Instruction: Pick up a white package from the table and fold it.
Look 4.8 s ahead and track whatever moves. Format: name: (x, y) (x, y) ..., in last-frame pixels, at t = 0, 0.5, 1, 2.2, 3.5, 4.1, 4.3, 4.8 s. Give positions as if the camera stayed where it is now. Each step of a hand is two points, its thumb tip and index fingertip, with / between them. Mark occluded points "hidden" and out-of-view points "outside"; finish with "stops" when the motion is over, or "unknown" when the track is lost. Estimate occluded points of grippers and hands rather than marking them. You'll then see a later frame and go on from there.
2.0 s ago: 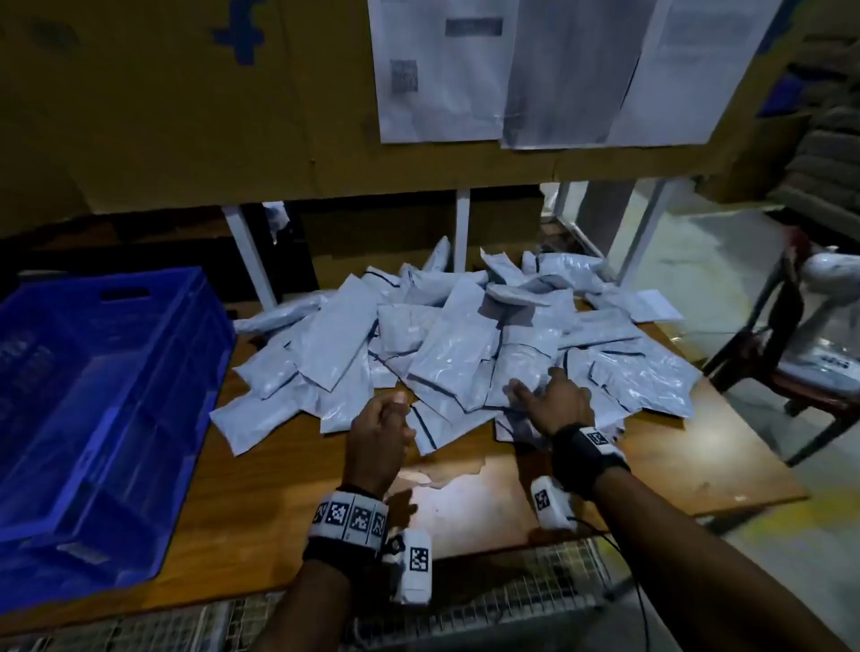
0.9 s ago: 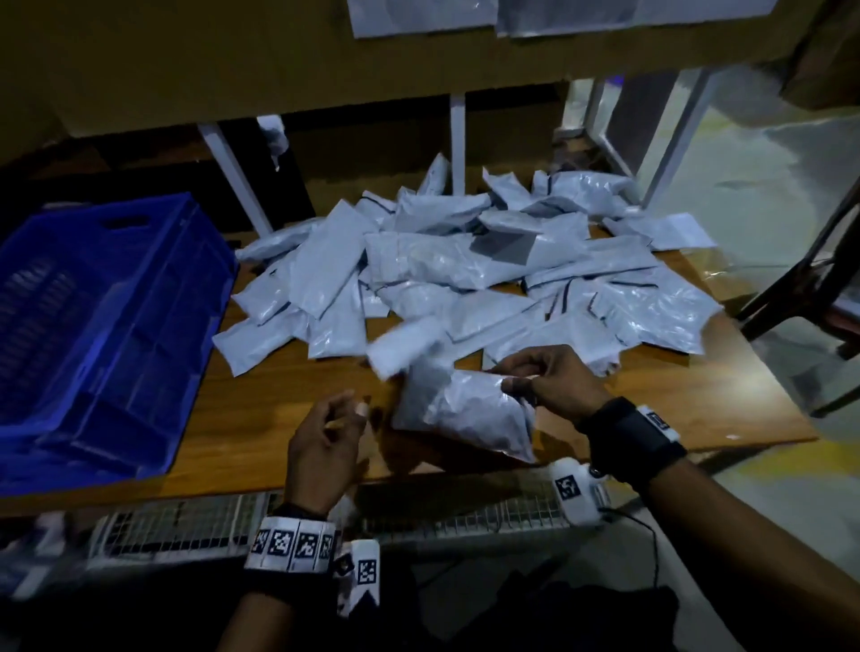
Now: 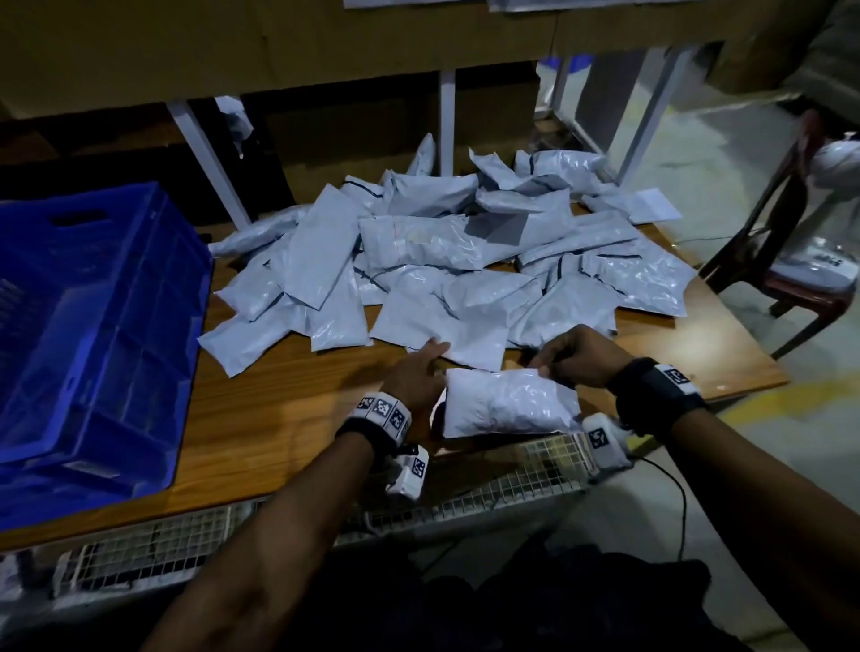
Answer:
white plastic package: (508, 403) (427, 416) (385, 416) (387, 406) (378, 407) (370, 419) (376, 417) (378, 416)
flat white plastic package: (441, 324) (430, 338) stops
left hand: (443, 379)/(446, 346) (390, 399)/(385, 381) (365, 402)/(362, 371) (386, 408)/(374, 380) (356, 418)/(341, 368) (356, 435)/(353, 415) (369, 417)/(364, 390) (371, 421)/(364, 400)
right hand: (546, 374)/(539, 372) (450, 386)/(444, 381) (398, 403)/(397, 377) (394, 411)/(396, 387) (411, 399)/(397, 368) (397, 428)/(394, 410) (376, 408)/(385, 390) (381, 408)/(391, 388)

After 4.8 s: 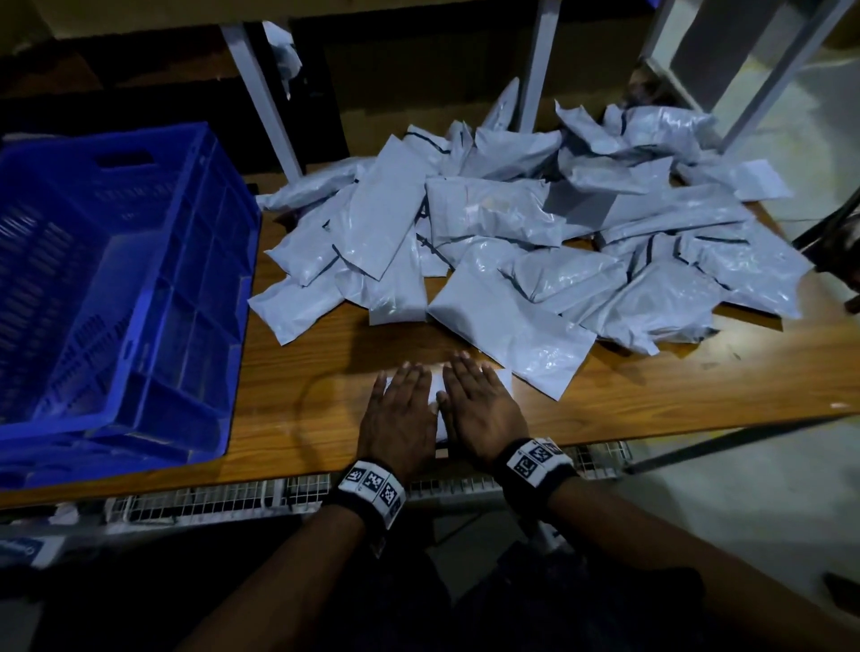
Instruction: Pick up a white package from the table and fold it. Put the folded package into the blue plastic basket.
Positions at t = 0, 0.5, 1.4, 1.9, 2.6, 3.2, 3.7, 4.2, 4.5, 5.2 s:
white plastic package: (438, 401) (440, 404) (442, 399) (311, 359) outside (99, 211) (146, 241) (133, 245) stops
left hand: (432, 407)/(422, 381) (433, 406)/(424, 376) (406, 396)/(370, 391) (211, 366)/(183, 339) outside outside outside outside outside outside
right hand: (444, 393)/(452, 370) (443, 395)/(449, 368) (496, 392)/(511, 370) (394, 344)/(386, 308) outside (140, 192)/(164, 192) (178, 226)/(197, 216) (165, 218)/(190, 216) (94, 192)/(120, 195) (76, 233)/(72, 246)

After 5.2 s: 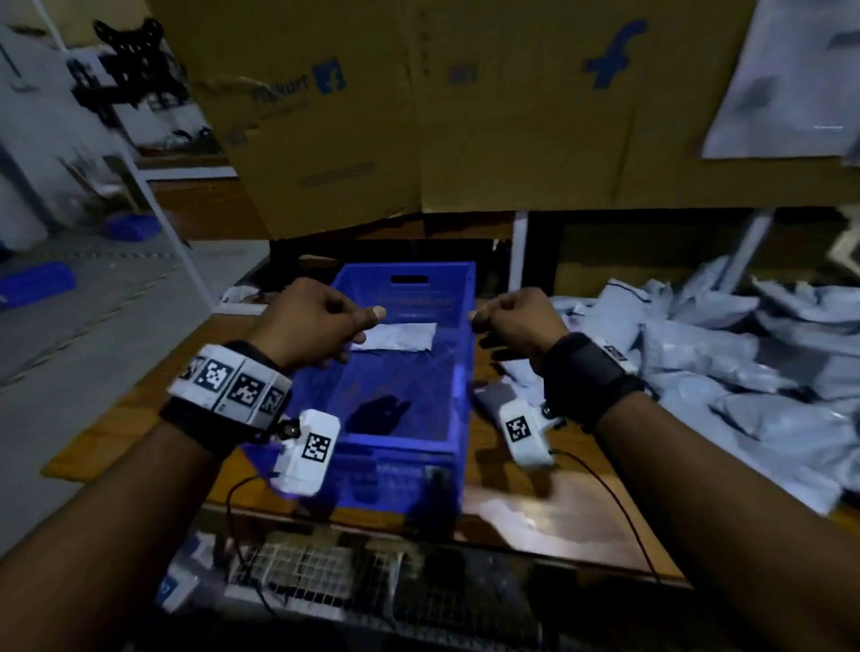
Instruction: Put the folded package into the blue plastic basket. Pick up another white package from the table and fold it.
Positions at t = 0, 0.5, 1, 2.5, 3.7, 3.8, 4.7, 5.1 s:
flat white plastic package: (752, 464) (752, 464) (741, 460) (702, 529) (703, 526) (696, 530) (719, 521) (712, 517)
left hand: (380, 304)/(364, 331) (670, 431)/(651, 449) (699, 434)/(662, 413) (680, 531)/(656, 485) (686, 530)/(658, 486) (677, 523)/(646, 481) (677, 576)/(665, 555) (698, 518)/(665, 477)
right hand: (477, 319)/(475, 326) (712, 438)/(719, 447) (793, 494)/(811, 499) (697, 541)/(698, 504) (710, 542)/(717, 493) (732, 530)/(727, 480) (829, 616)/(813, 585) (710, 525)/(706, 487)

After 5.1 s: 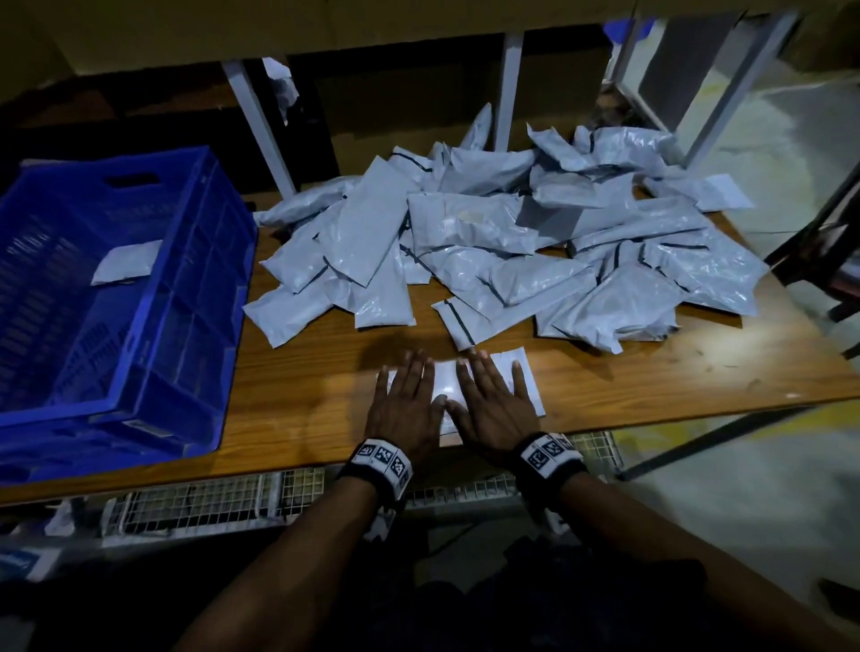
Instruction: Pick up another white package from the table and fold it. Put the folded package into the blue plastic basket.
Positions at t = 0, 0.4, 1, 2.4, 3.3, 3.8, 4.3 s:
flat white plastic package: (457, 390) (455, 392) (456, 408) outside (75, 222) (124, 250) (104, 251)
left hand: (442, 395)/(428, 359) (441, 397)/(426, 361) (414, 395)/(374, 392) outside (29, 200)/outside (20, 195)/(5, 185) (17, 200)/(3, 189)
right hand: (452, 398)/(463, 361) (453, 397)/(464, 360) (455, 401)/(467, 369) outside/(2, 206) (145, 197)/(166, 194) (171, 231)/(197, 226) (125, 249)/(133, 215)

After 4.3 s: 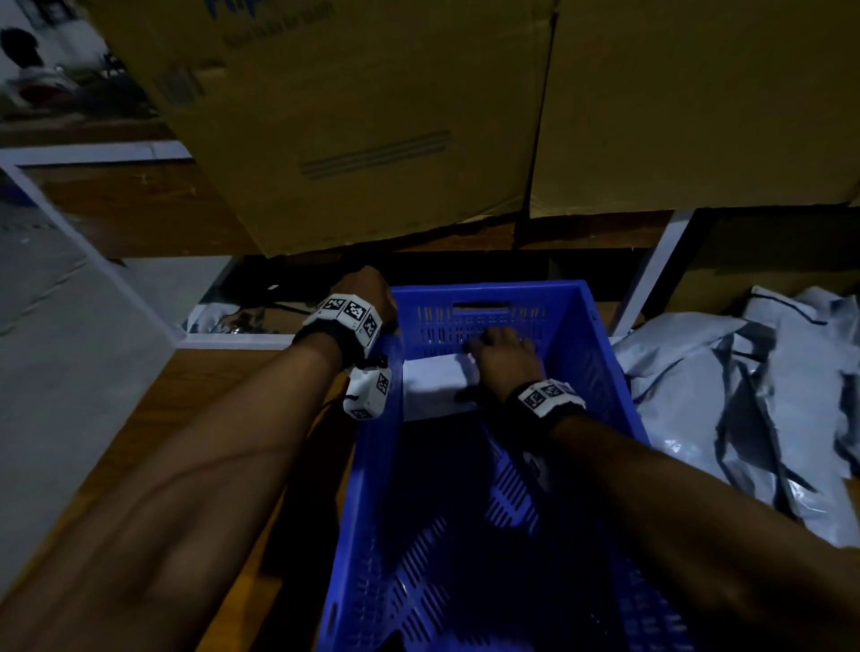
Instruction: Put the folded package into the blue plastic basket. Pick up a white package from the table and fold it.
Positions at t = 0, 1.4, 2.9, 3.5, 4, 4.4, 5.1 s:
flat white plastic package: (446, 384) (469, 385) stops
white package with black stripe: (810, 397) (810, 397) (814, 385) outside outside outside outside
left hand: (395, 330)/(388, 318) (402, 313)/(371, 321) (819, 395)/(763, 405) outside outside/(831, 600) outside outside
right hand: (467, 384)/(471, 343) (472, 355)/(480, 325) (839, 419)/(840, 413) outside outside outside outside

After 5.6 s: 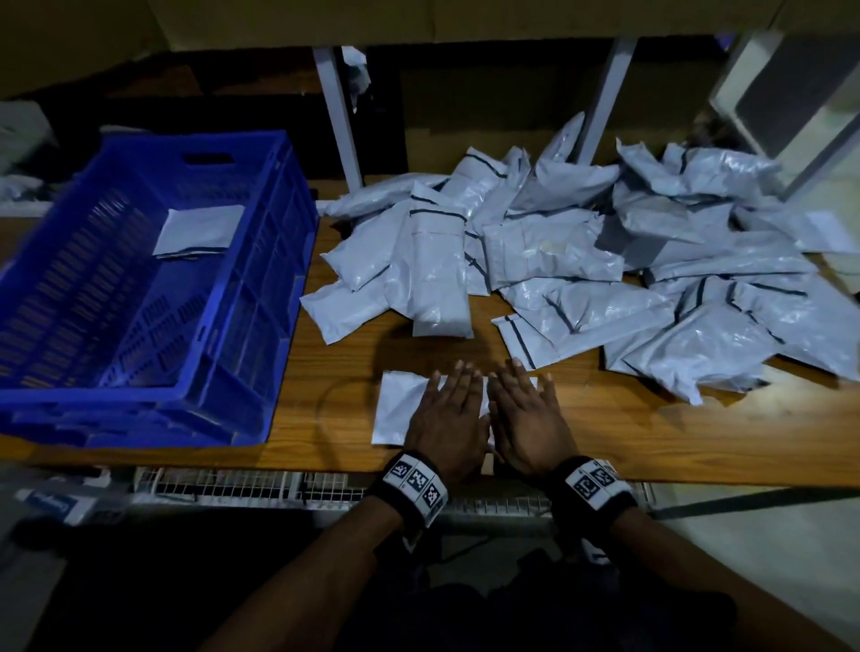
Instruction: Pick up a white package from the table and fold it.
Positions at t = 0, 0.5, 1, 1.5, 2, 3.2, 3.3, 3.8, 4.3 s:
white package with black stripe: (453, 410) (456, 410) (457, 410) (468, 422) (465, 418) (467, 421) (466, 419) (464, 416) (473, 437)
left hand: (488, 414)/(476, 374) (459, 421)/(442, 376) (459, 420)/(446, 376) (447, 421)/(437, 383) (429, 465)/(441, 443) (490, 426)/(479, 384) (475, 418)/(457, 375) (462, 422)/(437, 376) (458, 433)/(443, 384)
right hand: (493, 409)/(493, 376) (471, 405)/(476, 374) (470, 403)/(474, 370) (505, 418)/(498, 379) (522, 474)/(517, 450) (502, 415)/(504, 385) (494, 411)/(507, 371) (486, 417)/(497, 382) (502, 423)/(527, 407)

